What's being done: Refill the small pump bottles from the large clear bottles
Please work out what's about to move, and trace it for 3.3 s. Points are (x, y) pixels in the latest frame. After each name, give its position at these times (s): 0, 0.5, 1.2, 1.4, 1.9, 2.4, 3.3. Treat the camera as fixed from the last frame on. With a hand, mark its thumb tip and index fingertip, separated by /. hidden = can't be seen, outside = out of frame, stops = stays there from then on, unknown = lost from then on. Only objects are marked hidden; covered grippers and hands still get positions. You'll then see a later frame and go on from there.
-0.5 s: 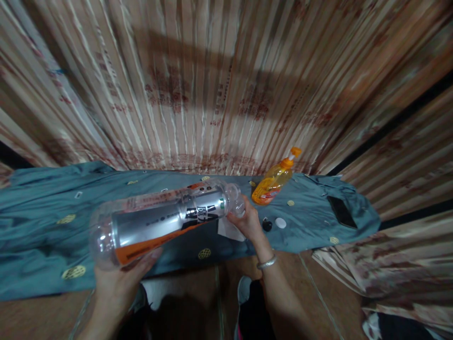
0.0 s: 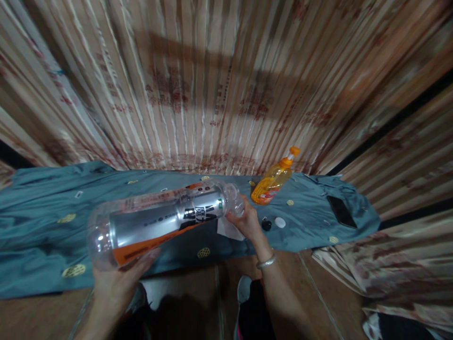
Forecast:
left hand: (153, 251)/(138, 232) (163, 248)/(143, 233) (162, 242)/(146, 228) (162, 242)/(147, 229) (161, 241)/(143, 224) (161, 239)/(145, 222) (161, 237)/(141, 214)

